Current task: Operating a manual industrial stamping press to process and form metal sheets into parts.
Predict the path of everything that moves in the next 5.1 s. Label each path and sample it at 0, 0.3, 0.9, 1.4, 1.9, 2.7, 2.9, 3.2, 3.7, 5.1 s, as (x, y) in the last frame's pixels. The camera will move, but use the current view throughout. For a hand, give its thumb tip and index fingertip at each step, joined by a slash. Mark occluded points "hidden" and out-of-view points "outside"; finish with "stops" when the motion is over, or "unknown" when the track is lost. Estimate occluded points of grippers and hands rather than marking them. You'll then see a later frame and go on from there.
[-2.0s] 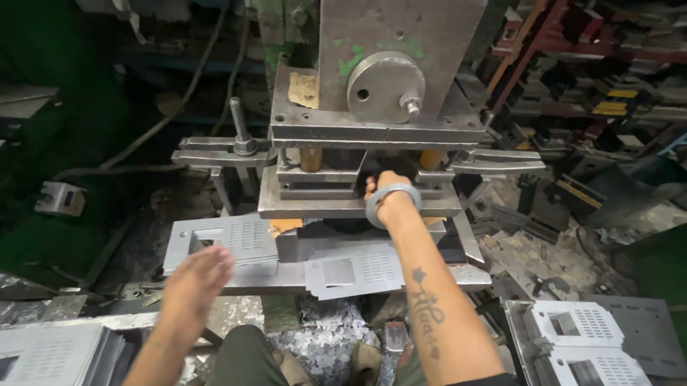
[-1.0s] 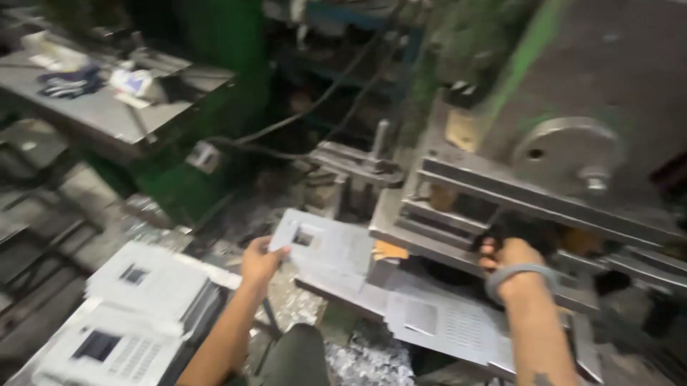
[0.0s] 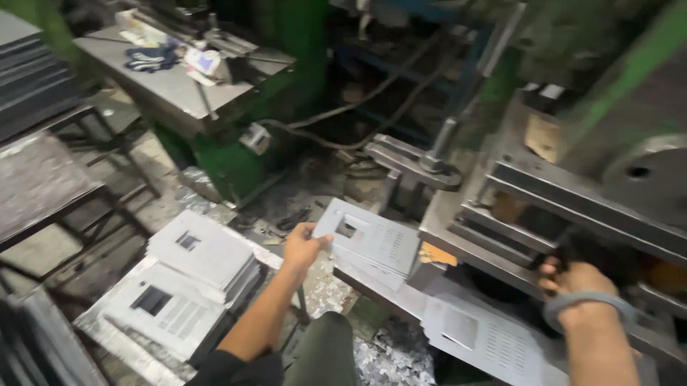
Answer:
grey slotted metal sheet: (564, 252) (551, 255) (544, 256) (544, 253) (548, 252) (548, 254) (547, 252) (554, 254) (476, 328) (483, 341)
grey slotted metal sheet: (367, 236) (360, 235) (356, 232) (354, 235) (350, 238) (352, 239) (350, 240) (351, 244) (363, 234) (559, 258)
left hand: (330, 238)/(321, 228) (327, 237)/(316, 228) (313, 225)/(310, 226) (308, 233)/(304, 237) (301, 247)/(302, 249) (307, 248)/(308, 250) (304, 250)/(304, 252) (302, 256)/(304, 261) (306, 246)/(308, 250) (286, 272)/(289, 276)
right hand: (570, 251)/(564, 255) (559, 252)/(553, 257) (562, 253)/(552, 257) (560, 249)/(553, 254) (563, 267)/(553, 260) (556, 261)/(554, 259) (562, 262)/(554, 256) (566, 256)/(555, 258) (499, 373)/(487, 377) (553, 252)/(550, 257)

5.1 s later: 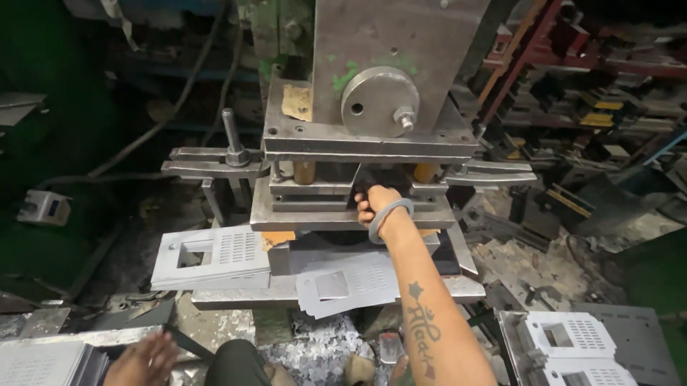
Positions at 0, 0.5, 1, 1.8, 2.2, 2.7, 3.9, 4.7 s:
grey slotted metal sheet: (361, 191) (360, 194) (361, 192) (345, 281) (345, 281) (345, 281) (345, 281) hidden
grey slotted metal sheet: (211, 253) (214, 253) (206, 262) (262, 245) (376, 217) (361, 214) (365, 191) (366, 272)
left hand: (150, 340)/(161, 340) (161, 277)/(153, 279) (187, 287)/(151, 292) (183, 274)/(198, 271) (299, 224)/(309, 220) (223, 268)/(216, 257) (218, 296)/(200, 261) (218, 305)/(198, 268)
right hand: (361, 187)/(361, 192) (365, 194)/(360, 193) (369, 191)/(362, 192) (361, 297)/(351, 305) (369, 224)/(358, 220) (377, 225)/(368, 231) (367, 196)/(363, 195) (380, 299)/(374, 304)

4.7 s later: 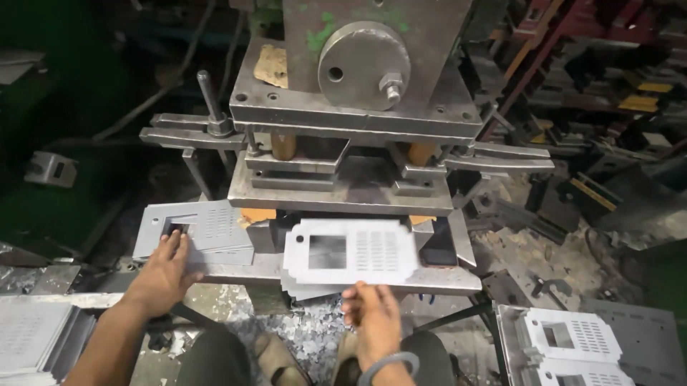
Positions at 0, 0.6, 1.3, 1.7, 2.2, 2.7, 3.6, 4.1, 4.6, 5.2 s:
grey slotted metal sheet: (195, 228) (195, 228) (200, 217) (192, 220) (185, 223) (231, 207) (352, 166) (349, 162) (350, 164) (332, 242)
left hand: (199, 273)/(181, 234) (198, 268)/(183, 228) (172, 234)/(141, 225) (139, 247)/(150, 251) (128, 257)/(134, 258) unknown
right hand: (362, 281)/(355, 286) (355, 360)/(346, 367) (349, 378)/(345, 379) (340, 372)/(337, 378) (340, 370)/(337, 375) (332, 340)/(325, 344) (359, 168)/(355, 167) (359, 169)/(353, 167) (359, 165)/(352, 166) (357, 268)/(351, 270)

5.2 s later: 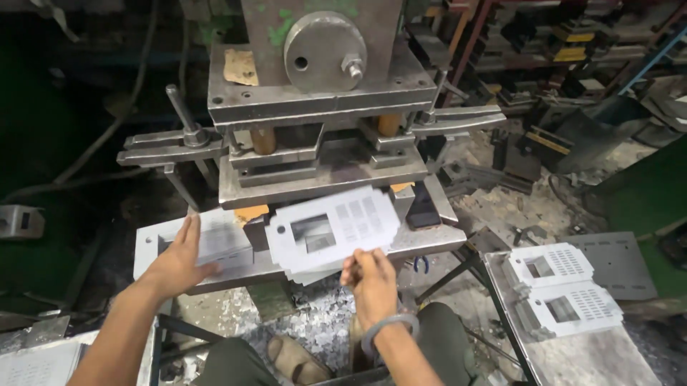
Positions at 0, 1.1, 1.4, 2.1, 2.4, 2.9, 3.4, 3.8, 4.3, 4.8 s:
grey slotted metal sheet: (333, 227) (334, 247) stops
grey slotted metal sheet: (195, 242) (193, 241) (192, 243) (192, 240) (186, 247) (263, 262) (333, 162) (325, 156) stops
left hand: (223, 263)/(201, 206) (186, 255)/(199, 225) (159, 256)/(170, 235) (167, 270)/(173, 254) (166, 281)/(167, 266) (243, 324)/(246, 294) (248, 266)/(227, 230) (233, 307)/(207, 266) stops
right hand: (358, 249)/(354, 252) (339, 329)/(332, 337) (318, 319)/(310, 327) (324, 325)/(316, 334) (324, 327)/(317, 335) (307, 296)/(300, 287) (351, 166)/(346, 169) (332, 155)/(327, 157) (340, 156)/(332, 157) (341, 158)/(336, 155)

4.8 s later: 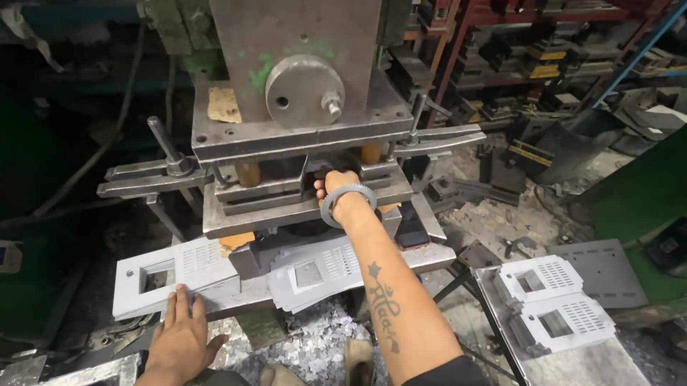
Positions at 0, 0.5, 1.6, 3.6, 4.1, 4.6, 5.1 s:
grey slotted metal sheet: (318, 176) (311, 177) (322, 274) stops
grey slotted metal sheet: (175, 274) (175, 274) (152, 286) (317, 176) (320, 179) stops
left hand: (224, 338)/(195, 294) (221, 334)/(193, 293) (136, 350)/(144, 342) unknown
right hand: (329, 179)/(325, 176) (328, 173)/(326, 179) (330, 307)/(324, 319) (320, 175)/(315, 185) (329, 182)/(321, 183) (325, 182)/(319, 185) (332, 184)/(323, 182)

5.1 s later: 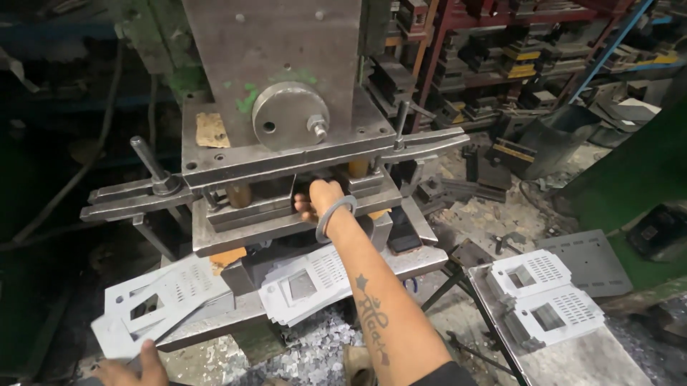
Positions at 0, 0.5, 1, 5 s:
grey slotted metal sheet: (303, 190) (307, 227) (313, 267) hidden
grey slotted metal sheet: (161, 305) (193, 282) (221, 261) (305, 258)
right hand: (315, 189)/(306, 187) (335, 243)/(331, 252) (316, 290)/(309, 296) unknown

